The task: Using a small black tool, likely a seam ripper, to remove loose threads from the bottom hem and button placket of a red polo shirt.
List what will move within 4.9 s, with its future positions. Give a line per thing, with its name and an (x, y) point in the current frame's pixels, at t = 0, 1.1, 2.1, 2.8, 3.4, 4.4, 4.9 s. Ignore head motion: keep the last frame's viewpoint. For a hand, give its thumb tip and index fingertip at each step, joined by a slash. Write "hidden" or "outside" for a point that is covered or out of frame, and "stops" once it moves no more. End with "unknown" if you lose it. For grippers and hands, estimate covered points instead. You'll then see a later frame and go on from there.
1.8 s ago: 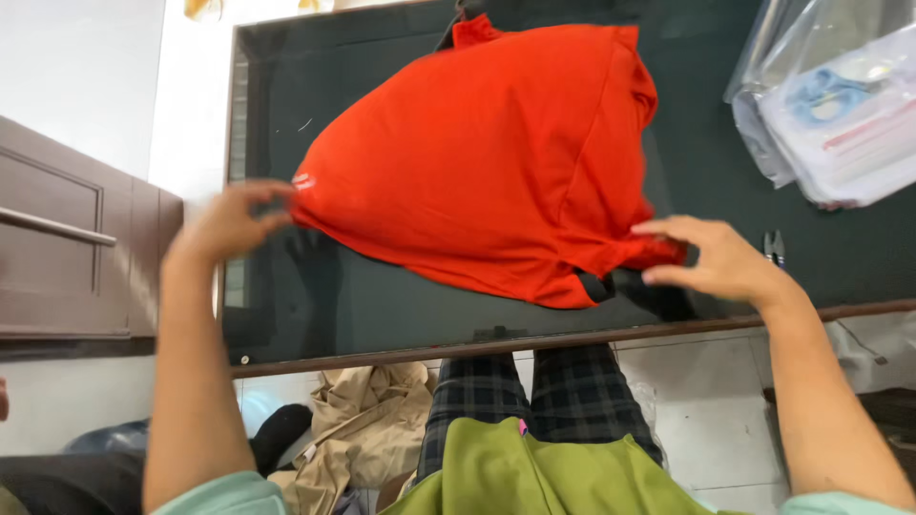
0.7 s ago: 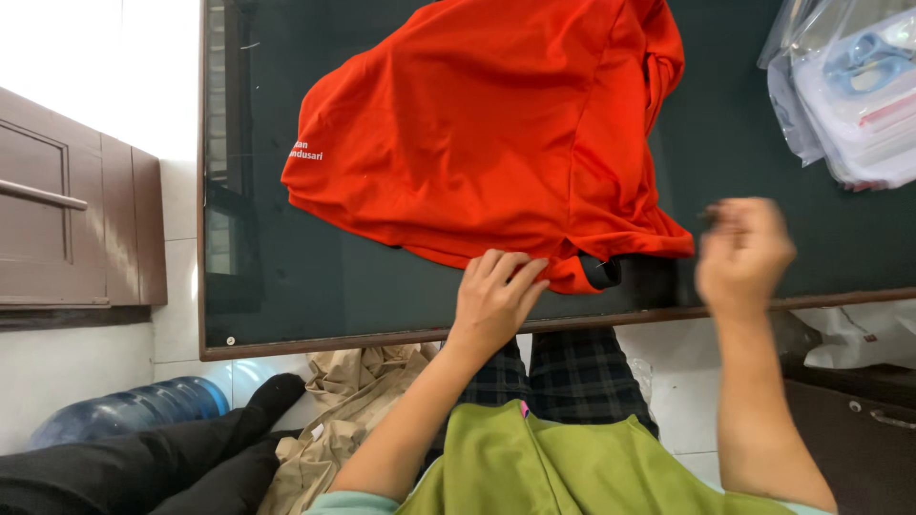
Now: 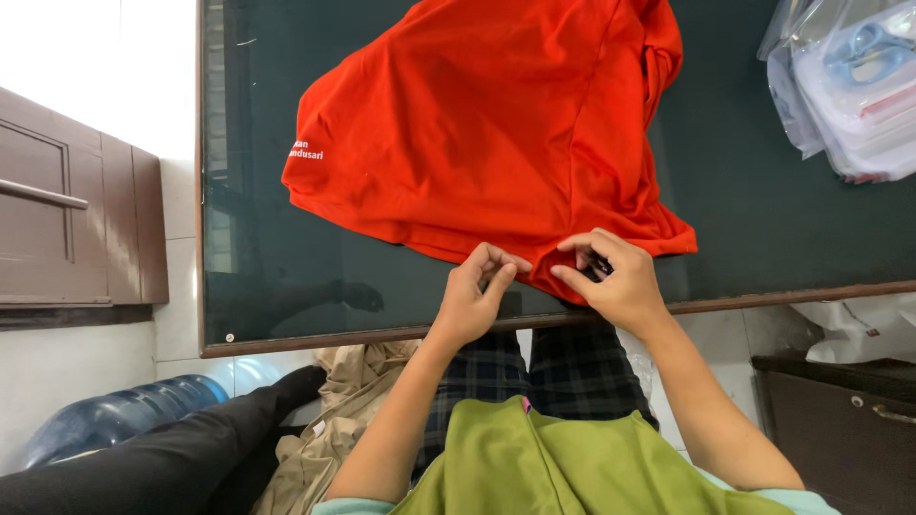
red polo shirt: (494, 140) (486, 139) (485, 138) (482, 134) (481, 127) (488, 128) (499, 125)
small black thread snips: (598, 263) (540, 272) (525, 252) (553, 248) (516, 253) hidden hidden
left hand: (514, 271)/(519, 276) (493, 255)/(500, 259) (497, 267)/(505, 278) (510, 256)/(506, 248) (490, 252)/(496, 253) (497, 258)/(501, 261) (502, 248)/(508, 257)
right hand: (557, 278)/(558, 258) (521, 283)/(518, 276) (523, 266)/(541, 282) (536, 258)/(540, 262) (515, 268)/(521, 250) (524, 262)/(522, 243) (525, 258)/(522, 237)

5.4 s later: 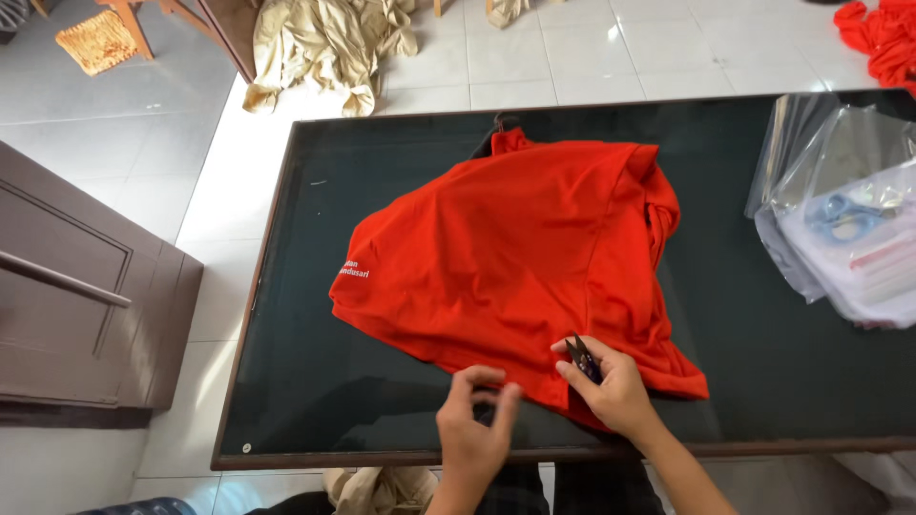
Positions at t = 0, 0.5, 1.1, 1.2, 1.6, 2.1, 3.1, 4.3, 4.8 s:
red polo shirt: (518, 272) (520, 271) (519, 268) (519, 269) (518, 266) (518, 266) (547, 272) stops
small black thread snips: (584, 360) (584, 357) (586, 349) (586, 348) (596, 351) (626, 339) (872, 311) (577, 363) (515, 394)
left hand: (521, 394)/(504, 382) (540, 377)/(539, 363) (525, 366)/(530, 373) (520, 363)/(526, 374) (543, 382)/(540, 374) (387, 493)/(396, 485) (329, 311)/(333, 279) (393, 360)/(407, 371) (399, 373)/(410, 394)
right hand: (561, 369)/(556, 356) (561, 366)/(562, 358) (561, 358)/(562, 370) (561, 357)/(559, 366) (568, 358)/(564, 365) (595, 341)/(592, 342) outside (556, 370)/(557, 361) (533, 436)/(506, 402)

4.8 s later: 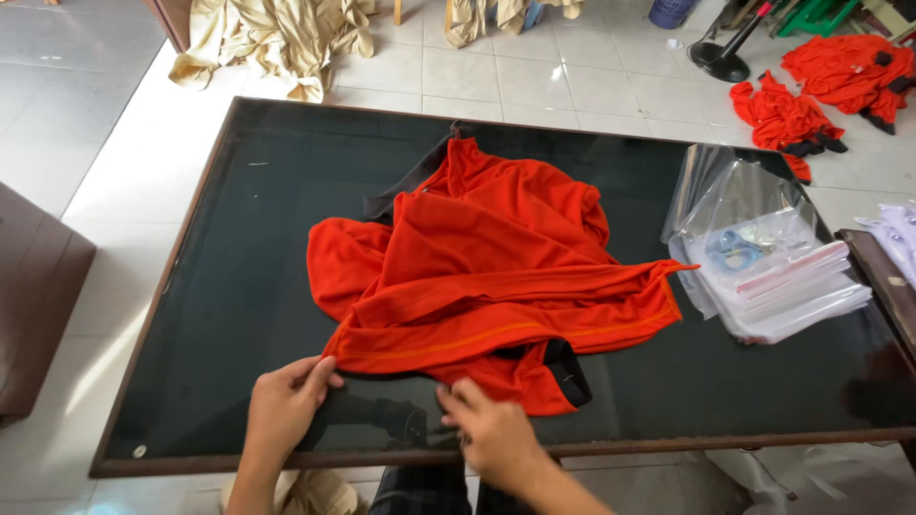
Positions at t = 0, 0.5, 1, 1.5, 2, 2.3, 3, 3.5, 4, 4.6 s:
red polo shirt: (487, 272) (482, 277) (483, 281) (482, 280) (474, 273) (468, 269) (468, 273) stops
small black thread snips: (448, 396) (435, 380) (422, 363) (398, 340) (399, 339) (379, 350) (388, 360) (394, 367) (392, 359) (382, 375)
left hand: (329, 372)/(339, 396) (319, 361)/(317, 343) (346, 382)/(341, 366) (355, 361)/(353, 349) (331, 362)/(341, 365) (325, 362)/(337, 365) (340, 359)/(357, 362) (341, 368)/(351, 369) (355, 384)/(366, 384) (333, 380)/(344, 381)
right hand: (463, 439)/(439, 404) (416, 503)/(406, 485) (401, 380)/(415, 375) (379, 352)/(380, 336) (377, 360)/(387, 348) (357, 353)/(361, 339) (405, 334)/(437, 354) (387, 383)/(397, 374) (395, 371)/(409, 372) (383, 392)/(397, 388)

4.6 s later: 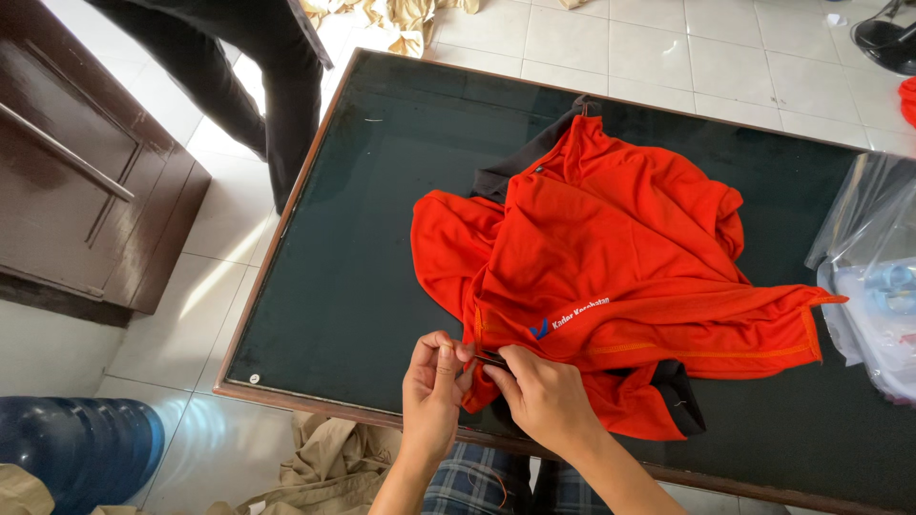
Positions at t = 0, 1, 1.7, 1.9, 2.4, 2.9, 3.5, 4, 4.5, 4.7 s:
small black thread snips: (492, 359) (496, 351) (528, 356) (483, 397) (455, 393) (455, 387) (468, 383) (467, 387) (552, 361) (532, 340)
left hand: (445, 356)/(455, 358) (442, 364)/(452, 366) (453, 397)/(450, 378) (446, 398)/(451, 397) (425, 401)/(426, 414) (438, 406)/(444, 413) (447, 401)/(455, 404) (447, 404)/(454, 407) (399, 490)/(406, 500) (416, 478)/(420, 469)
right hand: (491, 376)/(506, 376) (493, 367)/(499, 368) (500, 364)/(510, 372) (465, 404)/(468, 399) (462, 407)/(478, 408) (463, 396)/(470, 395) (472, 393)/(479, 390) (475, 395)/(480, 395) (516, 358)/(519, 360) (508, 348)/(513, 334)

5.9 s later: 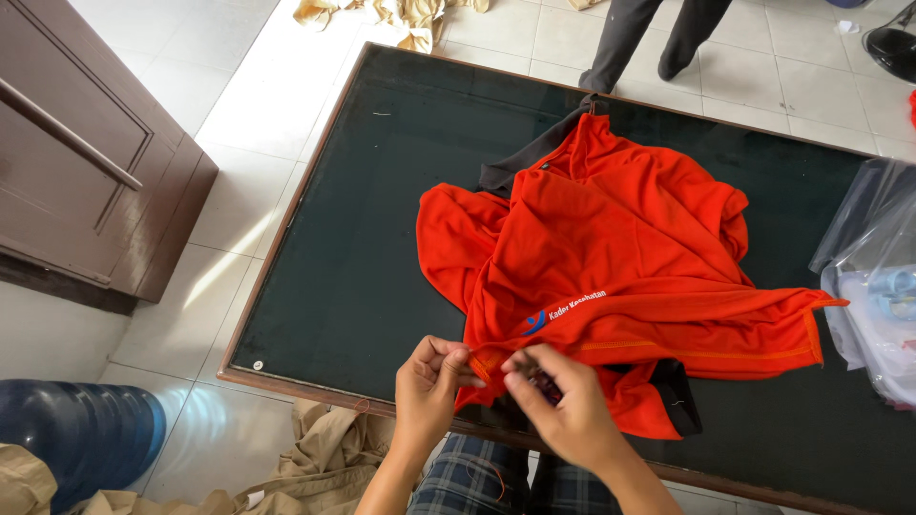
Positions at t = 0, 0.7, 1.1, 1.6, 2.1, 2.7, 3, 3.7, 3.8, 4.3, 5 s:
small black thread snips: (540, 379) (496, 366) (502, 368) (511, 370) (514, 370) (638, 383) (818, 388) (895, 428) (898, 431) (894, 426) (626, 368)
left hand: (463, 355)/(467, 368) (471, 360)/(474, 375) (478, 365)/(483, 375) (490, 369)/(490, 376) (502, 372)/(500, 382) (302, 387)/(336, 388) (366, 356)/(378, 342) (400, 285)/(419, 284) (403, 288)/(416, 289) (401, 291)/(429, 277) (507, 341)/(513, 342)
right hand: (507, 389)/(508, 380) (500, 386)/(507, 381) (501, 384)/(508, 375) (503, 387)/(506, 374) (513, 389)/(516, 377) (616, 365)/(625, 402) (789, 376)/(810, 373) outside/(883, 392) outside/(897, 402) (870, 394)/(884, 394) (576, 367)/(573, 338)

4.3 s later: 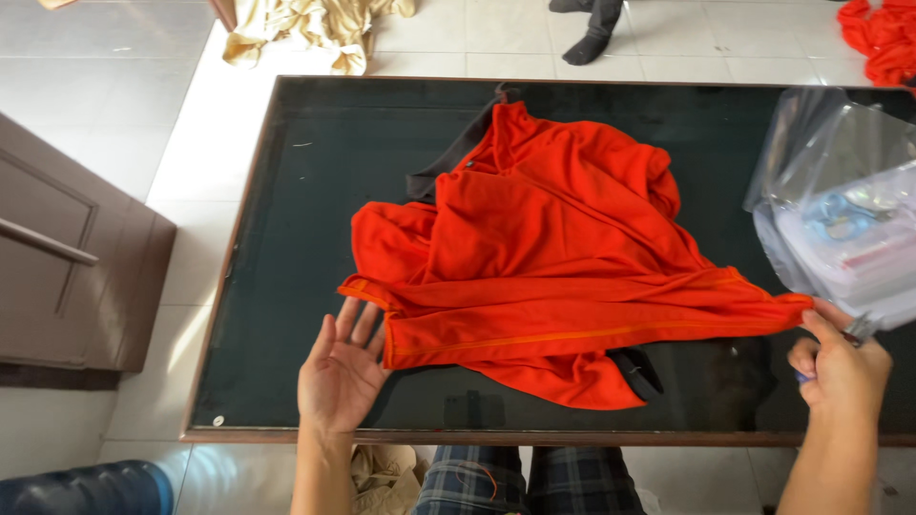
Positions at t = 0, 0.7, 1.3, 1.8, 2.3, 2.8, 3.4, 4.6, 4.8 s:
red polo shirt: (544, 265) (536, 254) (535, 253) (535, 253) (536, 254) (536, 253) (537, 254) (592, 261) (601, 263)
small black thread snips: (837, 348) (543, 356) (513, 370) (509, 378) (510, 379) (512, 376) (514, 379) (860, 327) outside
left hand: (330, 323)/(359, 301) (431, 353)/(441, 352) (473, 378)/(479, 383) (479, 387)/(485, 389) (479, 387)/(485, 390) (479, 386)/(485, 387) (478, 385)/(484, 387) (477, 395)/(446, 335) (516, 452)/(505, 387)
right hand: (811, 321)/(823, 319) (496, 365)/(491, 337) (496, 386)/(476, 368) (486, 395)/(483, 394) (487, 394)/(486, 392) stops

